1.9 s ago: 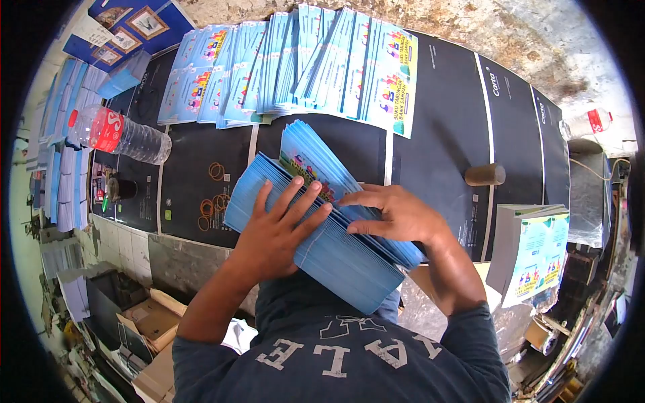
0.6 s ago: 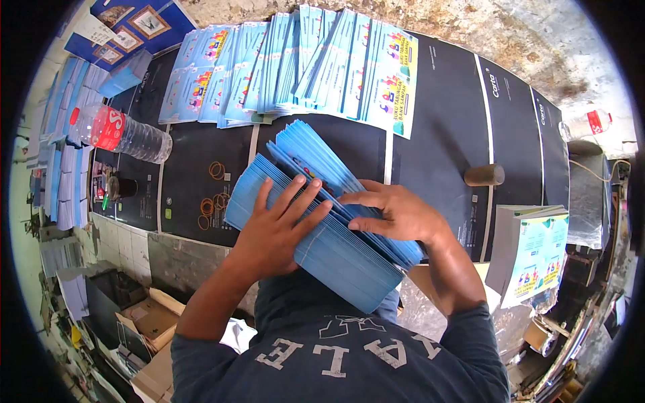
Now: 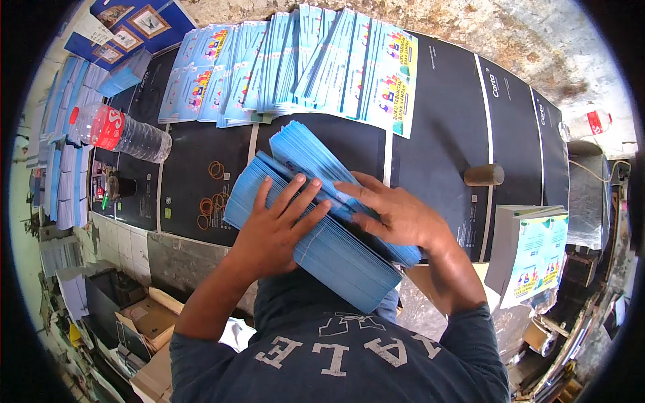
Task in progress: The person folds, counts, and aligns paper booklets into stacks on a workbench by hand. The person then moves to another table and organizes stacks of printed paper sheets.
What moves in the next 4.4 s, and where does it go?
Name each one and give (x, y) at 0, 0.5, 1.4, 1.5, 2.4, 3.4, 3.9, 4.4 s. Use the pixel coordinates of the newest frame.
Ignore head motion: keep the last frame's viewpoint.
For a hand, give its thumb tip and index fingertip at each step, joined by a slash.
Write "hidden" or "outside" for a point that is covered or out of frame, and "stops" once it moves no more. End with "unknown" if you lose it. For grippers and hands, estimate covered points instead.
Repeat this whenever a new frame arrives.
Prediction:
right hand: (349, 225)/(343, 196) (351, 231)/(347, 205) (352, 231)/(343, 209) (352, 226)/(343, 205) (349, 231)/(347, 207) (349, 239)/(344, 213) (349, 239)/(345, 213) (352, 231)/(343, 211)

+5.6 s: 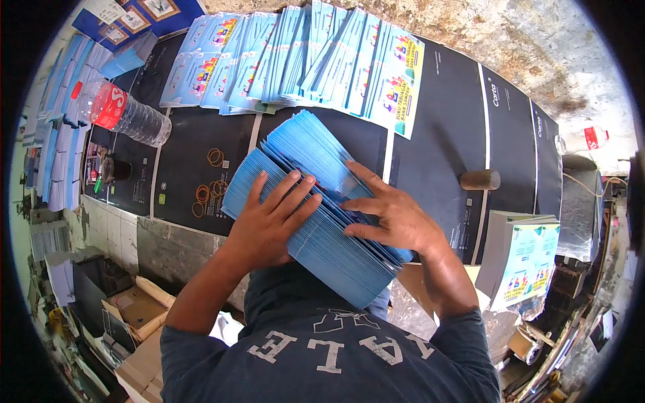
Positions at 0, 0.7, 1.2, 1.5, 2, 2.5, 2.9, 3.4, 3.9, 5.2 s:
right hand: (347, 233)/(347, 210) (368, 210)/(348, 196) (354, 220)/(357, 214) (346, 228)/(354, 217) (346, 230)/(352, 215) (348, 222)/(344, 207) (345, 230)/(343, 210) (344, 236)/(340, 214) (345, 238)/(341, 214) (341, 243)/(339, 218)

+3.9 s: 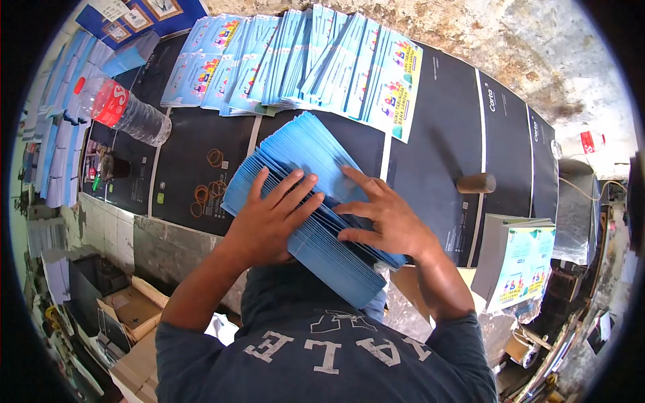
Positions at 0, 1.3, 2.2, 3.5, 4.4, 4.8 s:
right hand: (342, 238)/(338, 215) (338, 243)/(336, 219) (337, 242)/(334, 223) (334, 249)/(335, 223) (338, 237)/(336, 224) (332, 248)/(335, 227)

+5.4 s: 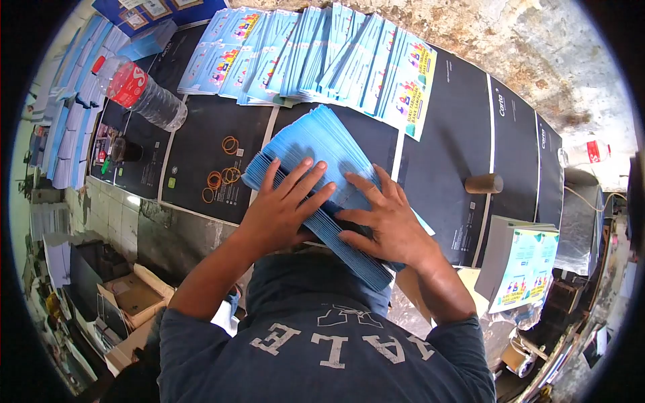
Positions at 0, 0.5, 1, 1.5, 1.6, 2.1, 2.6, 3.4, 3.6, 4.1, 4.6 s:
thick stack of blue folded booklets: (331, 192) (330, 193) (330, 193) (332, 193) (331, 193) (332, 193) (332, 192) (446, 232) (430, 237) (400, 230) (357, 206)
thin bunch of blue and yellow booklets: hidden hidden hidden hidden hidden hidden hidden (336, 91) (410, 64) (410, 85) (410, 85)
left hand: (313, 233)/(333, 187) (310, 234)/(331, 191) (313, 236)/(332, 190) (312, 235)/(332, 189) (311, 235)/(332, 191) (312, 233)/(333, 191) (312, 232)/(333, 189) (322, 95)/(311, 95) (422, 57)/(407, 57) (402, 243)/(435, 143) (339, 236)/(346, 170)
right hand: (350, 230)/(343, 220) (348, 235)/(348, 217) (345, 241)/(345, 219) (343, 241)/(341, 221) (343, 240)/(343, 220) (343, 244)/(344, 217) (347, 244)/(341, 208) (445, 264)/(485, 230) (428, 274)/(471, 239) (405, 254)/(436, 201) (356, 238)/(364, 173)

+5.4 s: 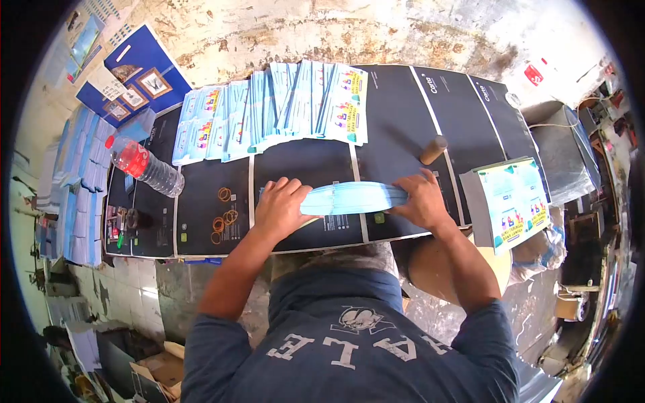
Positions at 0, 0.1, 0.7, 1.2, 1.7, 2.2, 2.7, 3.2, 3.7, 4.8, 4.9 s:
thick stack of blue folded booklets: (348, 198) (339, 200) (331, 187) (332, 189) (331, 194) (335, 213) (338, 197) (333, 204) (312, 207) (330, 209) (332, 211)
left hand: (317, 216)/(309, 193) (299, 219)/(292, 188) (284, 216)/(265, 171) (282, 225)/(258, 185) (291, 219)/(273, 188) (274, 227)/(255, 168) (341, 224)/(343, 176) (335, 229)/(341, 181) (293, 217)/(311, 179) (340, 225)/(308, 210) (339, 230)/(314, 211)
right hand: (391, 212)/(395, 184) (392, 212)/(395, 184) (379, 218)/(397, 171) (388, 217)/(406, 176) (380, 215)/(389, 182) (384, 217)/(388, 191) (397, 227)/(418, 171) (367, 219)/(358, 171) (329, 238)/(341, 208) (334, 209)/(350, 196) (335, 210)/(351, 197)

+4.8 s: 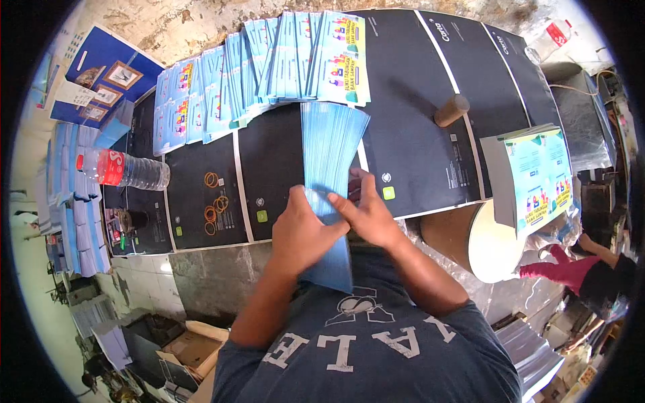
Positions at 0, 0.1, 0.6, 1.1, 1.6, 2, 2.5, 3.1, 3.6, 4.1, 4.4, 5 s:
thick stack of blue folded booklets: (329, 193) (331, 195) (331, 197) (333, 197) (335, 197) (323, 192) (317, 184) (323, 186) (315, 188) (332, 177) stops
left hand: (341, 214)/(302, 197) (340, 223)/(309, 197) (331, 222)/(309, 193) (328, 218)/(306, 196) (318, 201)/(288, 186) (295, 187)/(297, 189) (317, 192)/(301, 161) (314, 191)/(313, 178) (313, 197)/(312, 180) (329, 207)/(333, 152) (332, 207)/(330, 153) (260, 214)/(253, 166)
right hand: (332, 195)/(352, 173) (335, 196)/(354, 174) (325, 200)/(364, 173) (330, 202)/(370, 177) (351, 200)/(379, 179) (336, 197)/(338, 172) (345, 179)/(337, 168) (350, 185)/(369, 158) (335, 185)/(351, 156) (403, 207)/(431, 146) (410, 206)/(432, 129) (384, 182)/(391, 156)

